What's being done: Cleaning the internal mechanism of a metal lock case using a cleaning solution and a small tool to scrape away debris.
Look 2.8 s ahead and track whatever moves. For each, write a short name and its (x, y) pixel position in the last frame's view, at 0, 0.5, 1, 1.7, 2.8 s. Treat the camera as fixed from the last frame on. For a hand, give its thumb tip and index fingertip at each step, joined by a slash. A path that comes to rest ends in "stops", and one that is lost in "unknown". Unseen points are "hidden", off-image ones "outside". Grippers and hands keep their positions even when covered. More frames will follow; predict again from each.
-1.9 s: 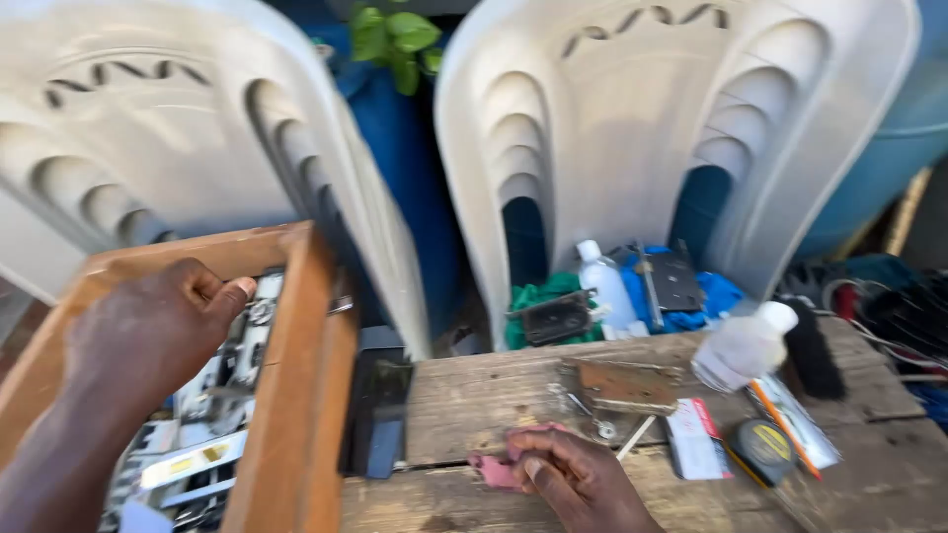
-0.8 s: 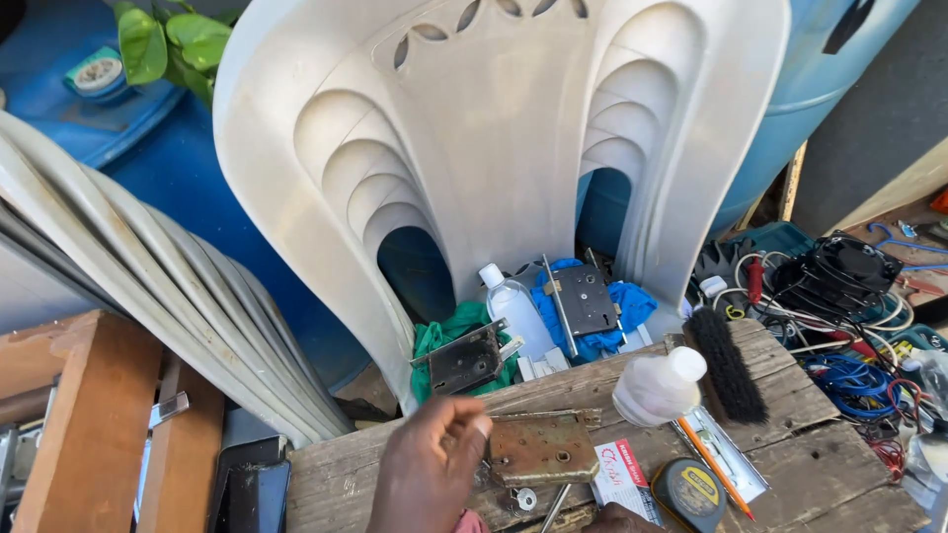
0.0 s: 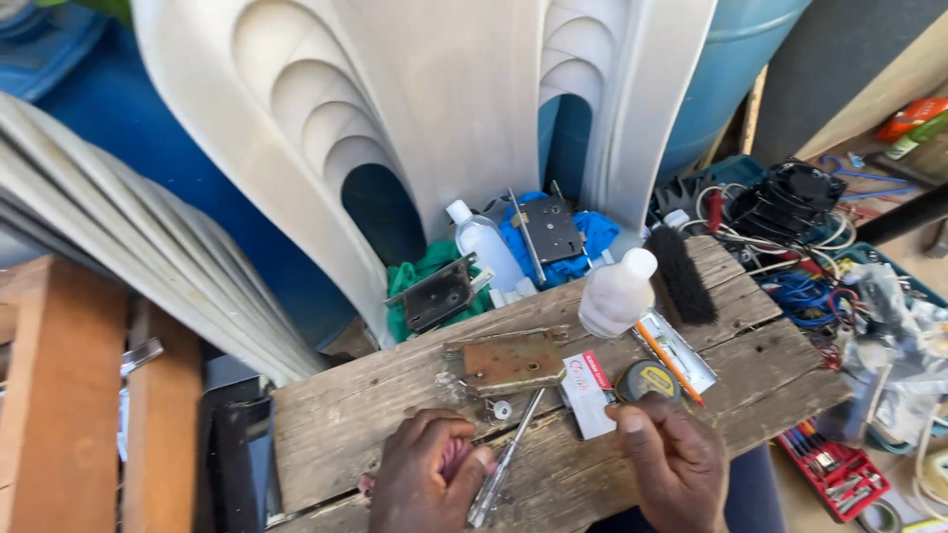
slotted metal faceplate: (678, 352) (678, 352) (678, 352) (671, 337) (700, 306)
orange pencil: (668, 363) (668, 363) (668, 363) (668, 363) (698, 326)
right hand: (630, 414)/(612, 413) (539, 405)/(539, 350) (671, 358)/(669, 343) (708, 363)/(700, 352) (749, 349)/(754, 330)

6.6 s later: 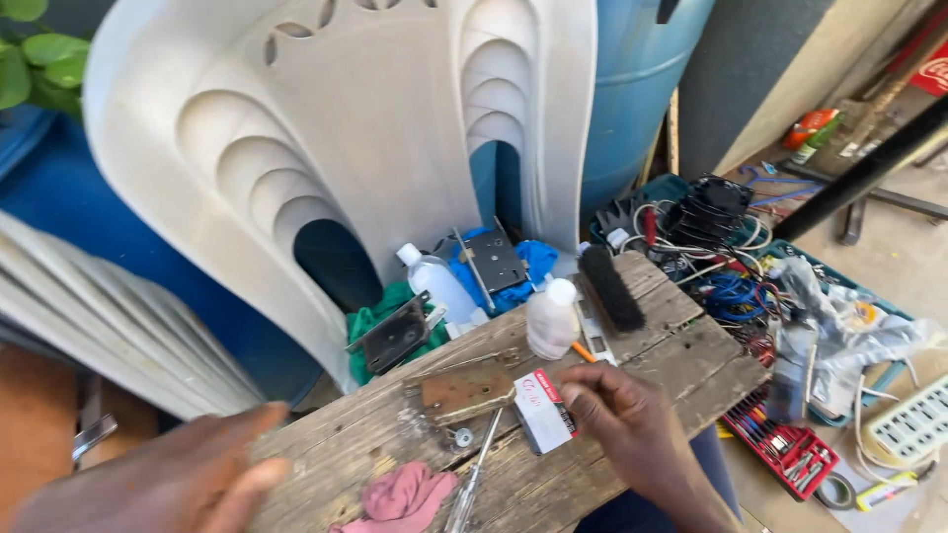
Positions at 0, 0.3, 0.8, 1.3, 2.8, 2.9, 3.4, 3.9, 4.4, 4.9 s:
rusty metal lock case: (465, 391) (465, 391) (483, 369) (481, 400) (389, 492) (402, 491) (396, 495) (383, 494) (416, 459) (370, 515)
slotted metal faceplate: (592, 332) (592, 332) (589, 307) (681, 276) (468, 410) (469, 416) (435, 435) (506, 426) stops
pair of keys on a ring: (461, 437) (461, 437) (461, 437) (461, 437) (461, 437) (461, 437) (461, 437) (461, 437) (461, 437) (375, 485)
left hand: (276, 466)/(270, 401) (443, 348)/(454, 331) (513, 404)/(465, 344) (503, 447)/(471, 360) (353, 427)/(401, 425) (372, 425)/(406, 424) (371, 424)/(395, 434) (341, 430)/(365, 438) (376, 500)/(386, 483) (327, 469)/(334, 440)
right hand: (566, 391)/(556, 379) (615, 337)/(617, 340) (608, 334)/(617, 346) (691, 345)/(711, 325) (516, 427)/(509, 413) (512, 440)/(509, 420) (467, 489)/(461, 462) (460, 516)/(454, 459) (460, 461)/(452, 419) (437, 468)/(400, 455)

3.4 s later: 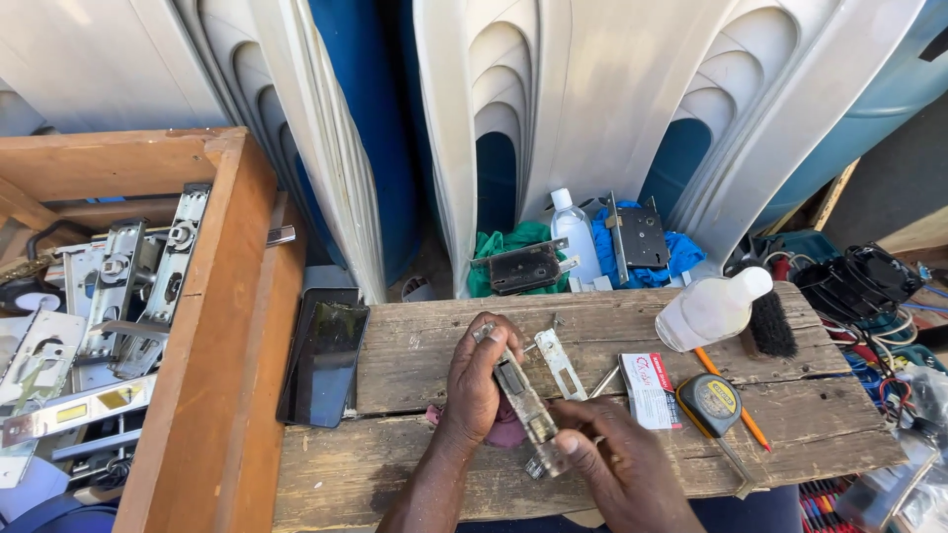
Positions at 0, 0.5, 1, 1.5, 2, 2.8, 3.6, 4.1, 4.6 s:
rusty metal lock case: (521, 400) (502, 393) (541, 378) (540, 396) (536, 405) (491, 315) (512, 304) stops
clear plastic bottle with white cap: (709, 311) (709, 311) (709, 311) (709, 311) (709, 311) (710, 282) (637, 307) (641, 298) (632, 296)
slotted metal faceplate: (560, 367) (607, 398) stops
pair of keys on a ring: (554, 361) (554, 361) (554, 361) (481, 385) (488, 428) (477, 379) (494, 366) stops
left hand: (500, 330)/(514, 350) (473, 322)/(487, 340) (467, 400)/(476, 391) (478, 345)/(470, 326) (527, 378)/(558, 377) (444, 291)/(492, 293) (477, 296)/(504, 285) (471, 293)/(510, 291) (471, 290)/(512, 291)
right hand: (568, 430)/(556, 405) (550, 450)/(548, 399) (565, 403)/(564, 364) (584, 393)/(544, 366) (568, 364)/(536, 308) (697, 300)/(696, 271) (634, 303)/(640, 259) (636, 287)/(637, 253) (627, 283)/(629, 257)

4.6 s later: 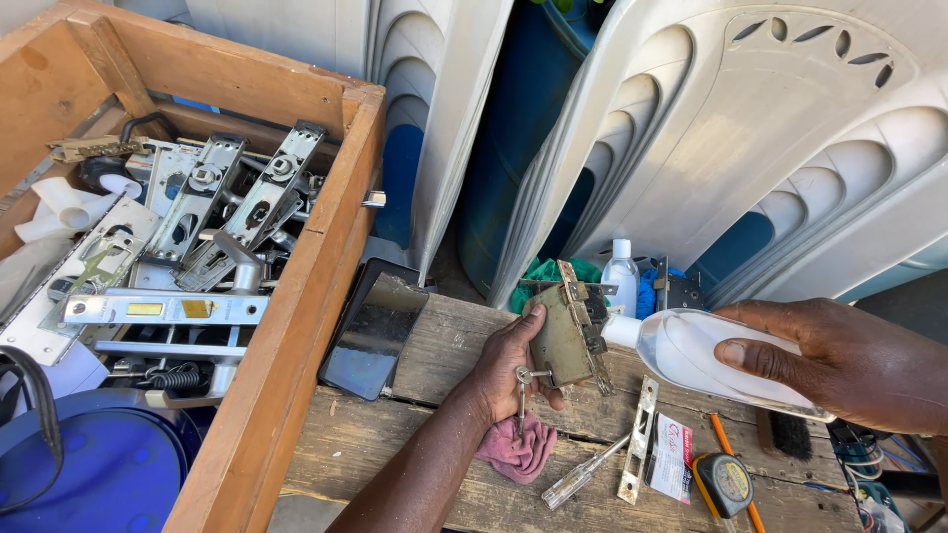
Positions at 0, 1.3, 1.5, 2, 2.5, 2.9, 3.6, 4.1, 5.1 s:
rusty metal lock case: (569, 333) (532, 329) (533, 336) (535, 337) (538, 338) (540, 339) (545, 347) (556, 364) (572, 363)
clear plastic bottle with white cap: (711, 360) (709, 372) (699, 372) (680, 363) (682, 360) (682, 364) (686, 359) (707, 378) (709, 385)
pair of keys on a ring: (523, 383) (488, 384) (486, 385) (488, 388) (489, 387) (490, 387) (491, 390) (496, 395) (508, 399)
left hand: (541, 308)/(571, 320) (525, 309)/(554, 333) (526, 312)/(553, 338) (529, 313)/(566, 349) (529, 312)/(572, 346) (529, 310)/(567, 343) (534, 312)/(581, 334) (538, 311)/(580, 319) (542, 317)/(582, 325)
right hand: (718, 347)/(709, 323) (730, 362)/(689, 333) (718, 366)/(661, 336) (693, 353)/(658, 311) (697, 351)/(654, 318) (694, 353)/(653, 330) (698, 351)/(665, 314) (722, 371)/(688, 332) (729, 370)/(702, 345)

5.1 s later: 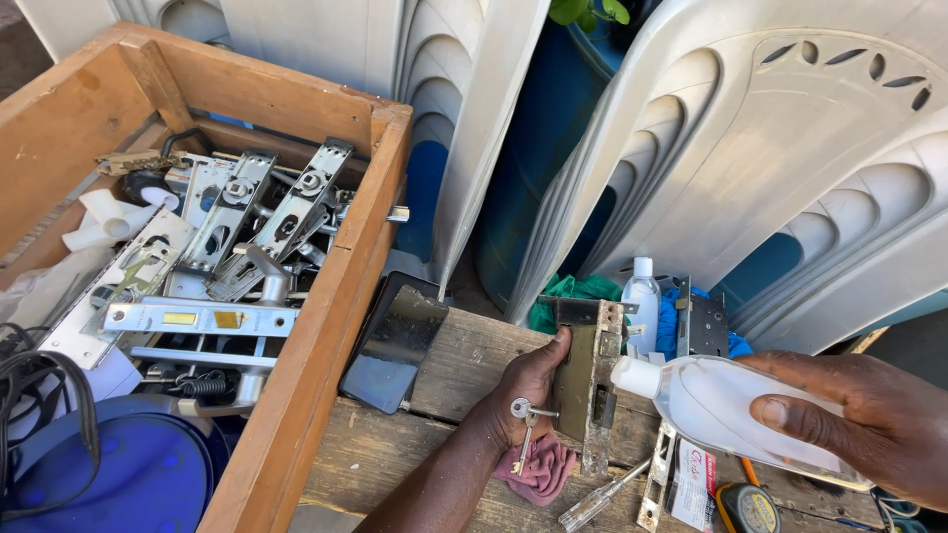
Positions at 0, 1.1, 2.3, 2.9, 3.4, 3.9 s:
rusty metal lock case: (590, 382) (588, 384) (584, 383) (570, 375) (555, 361) (568, 353)
clear plastic bottle with white cap: (733, 412) (740, 417) (739, 419) outside outside outside
pair of keys on a ring: (524, 416) (522, 418) (519, 414) (515, 410) (511, 402) (520, 406)
left hand: (561, 334)/(600, 344) (560, 334)/(601, 342) (558, 331)/(598, 339) (550, 326)/(585, 342) (543, 316)/(570, 344) (537, 319)/(560, 320)
right hand: (754, 397)/(725, 369) (758, 402)/(726, 371) (753, 410)/(725, 370) (923, 517)/(927, 465) (855, 507)/(907, 511) unknown

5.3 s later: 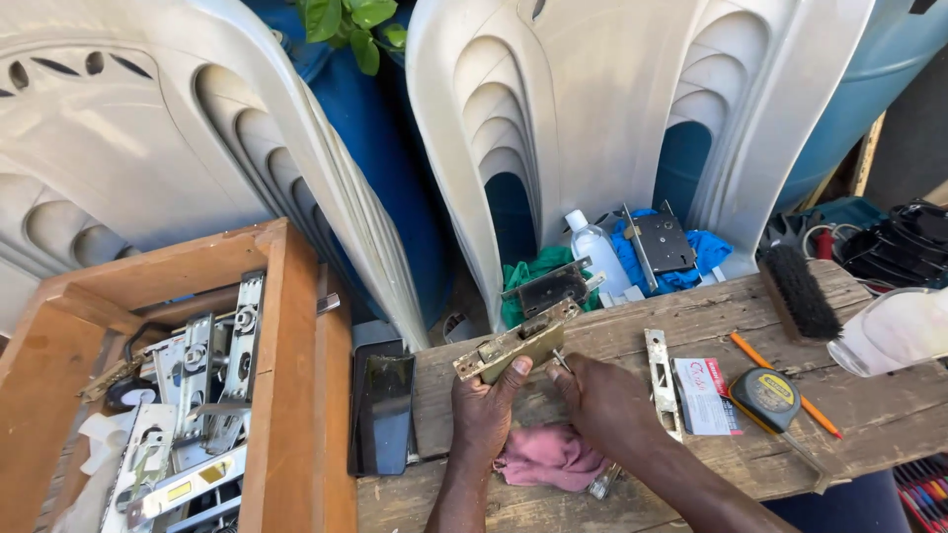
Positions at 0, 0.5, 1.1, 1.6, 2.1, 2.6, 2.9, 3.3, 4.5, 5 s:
rusty metal lock case: (518, 345) (504, 344) (514, 349) (520, 350) (524, 351) (507, 341) (514, 343) (531, 350) (538, 352) (522, 345)
pair of keys on a ring: (561, 363) (561, 372) (564, 368) (562, 368) (568, 363) (557, 351) (561, 359) (577, 367) (588, 369) (573, 350)
right hand: (551, 375)/(560, 384) (560, 362)/(558, 394) (574, 363)/(572, 389) (559, 375)/(580, 390) (565, 374)/(578, 389) (568, 357)/(576, 385) (571, 363)/(578, 389) (573, 376)/(591, 387) (582, 370)/(603, 385) (581, 358)/(587, 385)

